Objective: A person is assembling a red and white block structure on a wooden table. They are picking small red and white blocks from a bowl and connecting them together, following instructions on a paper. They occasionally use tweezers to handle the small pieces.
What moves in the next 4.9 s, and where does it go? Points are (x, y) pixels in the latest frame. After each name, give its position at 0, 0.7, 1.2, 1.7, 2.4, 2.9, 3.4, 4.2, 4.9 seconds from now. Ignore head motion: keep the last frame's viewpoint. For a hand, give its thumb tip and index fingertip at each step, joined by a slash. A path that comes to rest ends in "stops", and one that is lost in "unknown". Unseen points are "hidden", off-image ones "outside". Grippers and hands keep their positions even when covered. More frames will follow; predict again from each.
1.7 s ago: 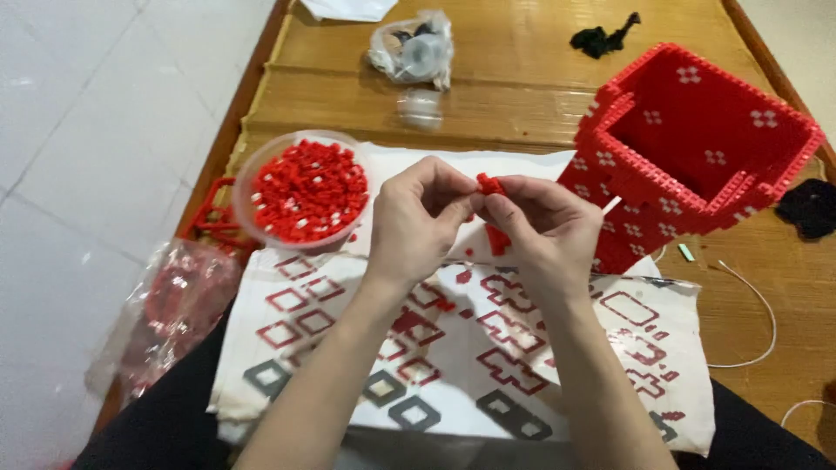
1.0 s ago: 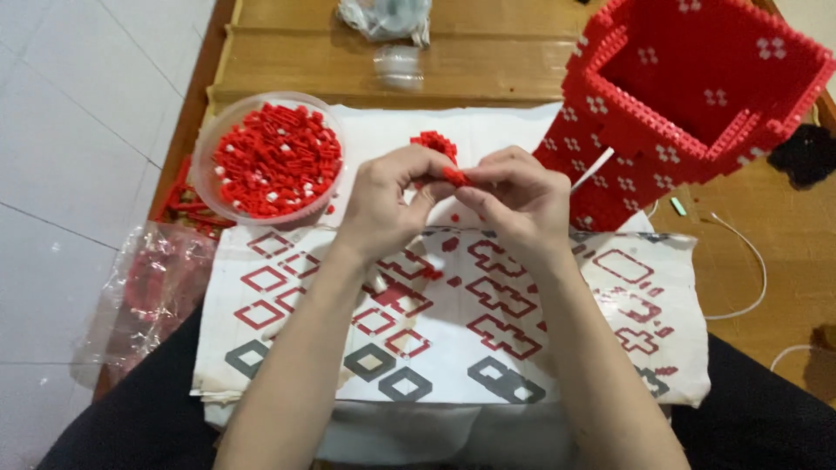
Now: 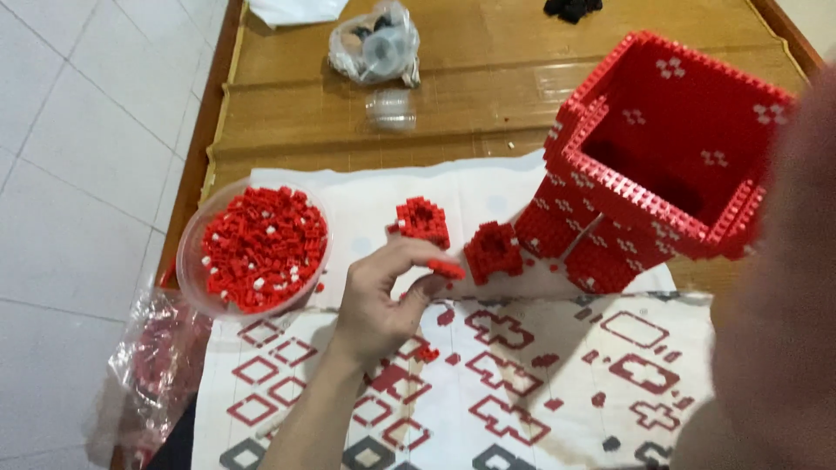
small red block assembly: (445, 269) (446, 251) (437, 238) (426, 225) (430, 235) (468, 283) (467, 277) (511, 223) (505, 250)
small red brick piece: (426, 352) (426, 352) (426, 352) (426, 352) (426, 352) (426, 352) (426, 352) (436, 351) (445, 263)
left hand: (447, 270)/(452, 264) (445, 253)/(449, 250) (441, 243)/(438, 228) (432, 229)/(428, 211) (439, 242)/(436, 227) (444, 278)/(449, 268) (451, 286)/(457, 271) (434, 361)/(432, 367) (449, 276)/(452, 260)
right hand: outside/(801, 173) (448, 253)/(447, 237) (485, 257)/(491, 222) (487, 261)/(504, 210) (466, 307)/(487, 233) (494, 276)/(481, 274) (469, 301)/(473, 281) (523, 214)/(520, 225) (474, 272)/(473, 255)

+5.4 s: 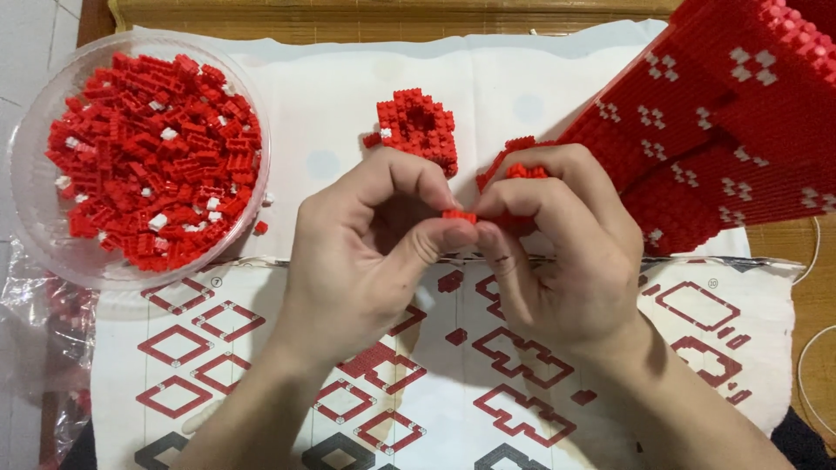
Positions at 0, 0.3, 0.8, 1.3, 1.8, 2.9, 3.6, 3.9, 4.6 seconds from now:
small red block assembly: (525, 176) (573, 160) (515, 215) (536, 204) (497, 254) (535, 275) (534, 280) (535, 287) (536, 287)
small red brick piece: (458, 217) (462, 204) (454, 220) (437, 222) (427, 224) hidden hidden hidden hidden
left hand: (469, 223)/(447, 214) (480, 217)/(461, 191) (487, 239)/(488, 201) (383, 206)/(438, 212) (424, 231)/(419, 214) (435, 274)/(427, 294) (445, 276)/(434, 304) (446, 278)/(433, 313) (445, 280)/(428, 313)
right hand: (481, 218)/(488, 201) (520, 188)/(530, 174) (471, 226)/(477, 210) (529, 246)/(524, 122) (501, 284)/(492, 269) (533, 308)/(530, 299) (539, 324)/(524, 300) (545, 330)/(531, 305) (548, 324)/(529, 302)

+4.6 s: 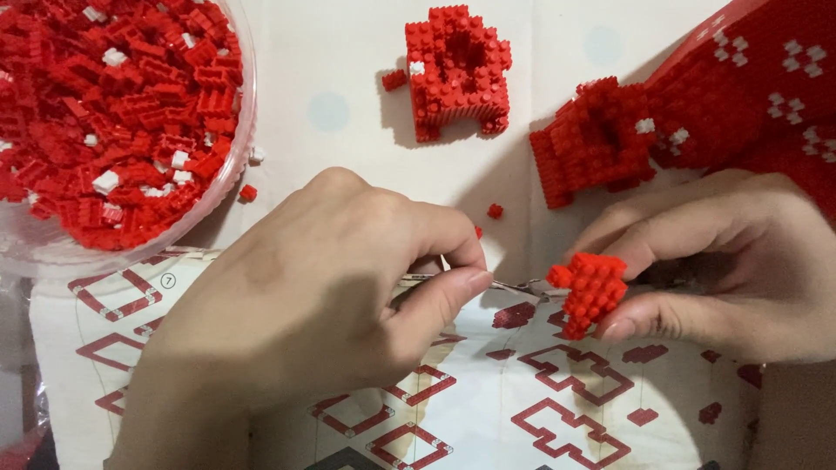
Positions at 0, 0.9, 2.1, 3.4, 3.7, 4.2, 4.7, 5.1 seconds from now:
small red block assembly: (589, 290) (587, 281) (502, 310) (563, 212) (572, 188) (643, 242) (694, 265) (698, 262)
tiny red brick: hidden hidden hidden hidden (307, 154) (599, 281) (649, 310) (656, 303)
left hand: (474, 275)/(451, 312) (464, 251)/(384, 329) (251, 178)/(290, 148) (271, 159)/(274, 155) (304, 202)/(284, 187) (579, 305)/(587, 246) (621, 334)/(634, 286) (615, 326)/(633, 278)
right hand: (604, 338)/(578, 307) (599, 334)/(573, 298) (493, 345)/(488, 312) (542, 255)/(562, 174) (586, 205)/(584, 153) (638, 259)/(649, 246) (665, 288)/(702, 271) (656, 288)/(699, 274)

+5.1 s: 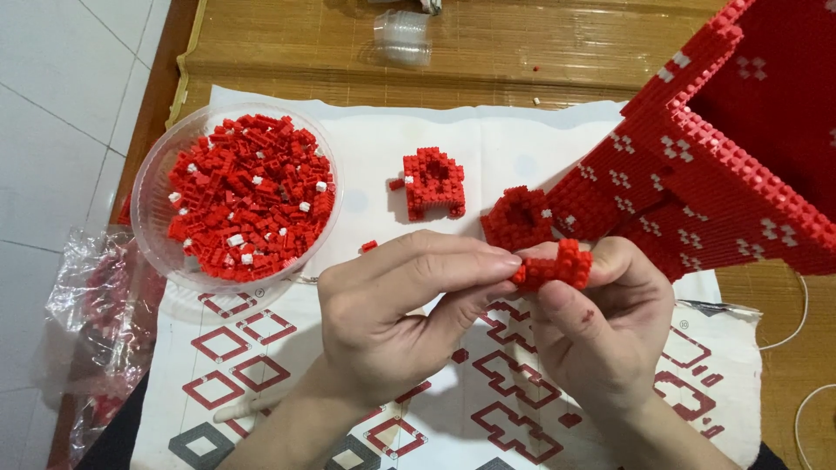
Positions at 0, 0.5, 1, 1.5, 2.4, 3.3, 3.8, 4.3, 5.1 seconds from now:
small red block assembly: (555, 266) (539, 272) (558, 256) (556, 254) (526, 243) (506, 243) (503, 244) (496, 241) (504, 232)
tiny red brick: (519, 274) (504, 268) (517, 267) (517, 256) hidden hidden hidden hidden hidden
left hand: (503, 287)/(508, 263) (492, 263)/(497, 264) (506, 272)/(505, 260) (496, 251)/(510, 250) (489, 250)/(493, 239) (447, 262)/(440, 275) (452, 243)/(463, 261) (450, 242)/(461, 253) (475, 236)/(478, 225)
right hand: (553, 293)/(576, 283) (538, 288)/(565, 287) (567, 280)/(587, 272) (562, 279)/(586, 279) (516, 253)/(534, 234) (498, 259)/(512, 220) (491, 254)/(508, 223) (490, 250)/(504, 222) (503, 243)/(509, 216)

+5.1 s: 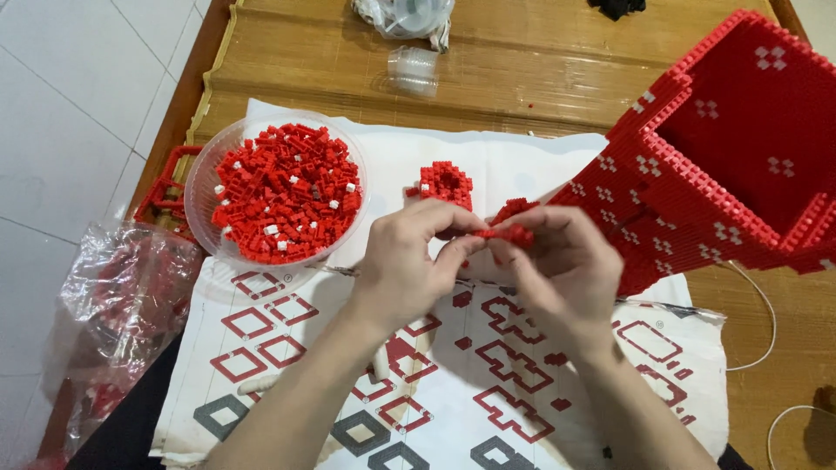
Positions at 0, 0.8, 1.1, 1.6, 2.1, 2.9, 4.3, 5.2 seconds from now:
small red block assembly: (507, 235) (538, 276) (546, 313) (547, 314) (546, 309) (545, 306) (532, 303) (535, 281)
left hand: (481, 238)/(485, 228) (435, 288)/(417, 299) (440, 284)/(440, 291) (444, 284)/(451, 293) (443, 277)/(448, 296) (442, 282)/(437, 299) (309, 191)/(328, 167) (276, 165)/(304, 152)
right hand: (505, 245)/(512, 221) (551, 283)/(539, 240) (562, 318)/(538, 292) (567, 323)/(549, 277) (565, 308)/(544, 274) (562, 311)/(541, 272) (552, 305)/(534, 270) (553, 282)/(529, 251)

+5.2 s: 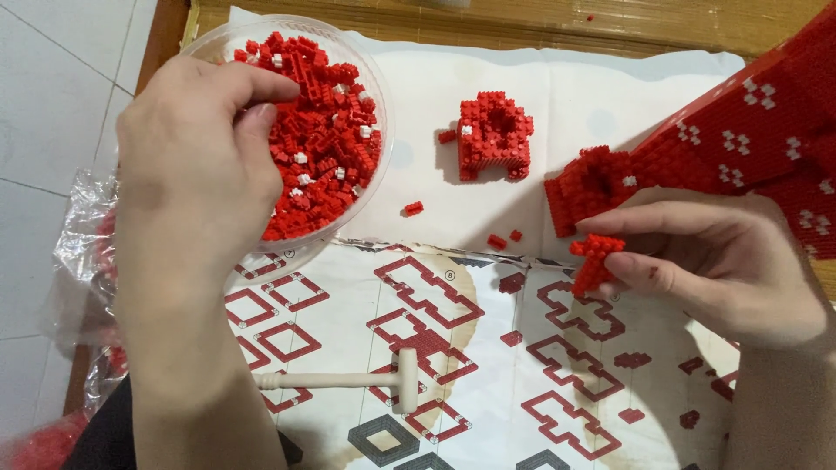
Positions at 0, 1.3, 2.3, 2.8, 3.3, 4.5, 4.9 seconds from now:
small red block assembly: (594, 261) (672, 205) (627, 239) (638, 227) (608, 245) (611, 253) (586, 286)
tiny red brick: hidden (512, 181) (559, 251) (547, 248) (556, 249) hidden hidden
left hand: (255, 108)/(292, 89) (504, 169)/(531, 161) (549, 266)/(577, 223) (568, 267)/(562, 251) (582, 281)/(570, 224) (463, 258)/(500, 271) (489, 272)/(471, 265)
right hand: (619, 265)/(589, 223) (679, 215)/(680, 176) (648, 246)/(624, 196) (659, 227)/(640, 195) (593, 270)/(596, 217) (614, 259)/(605, 210) (598, 299)/(586, 270)

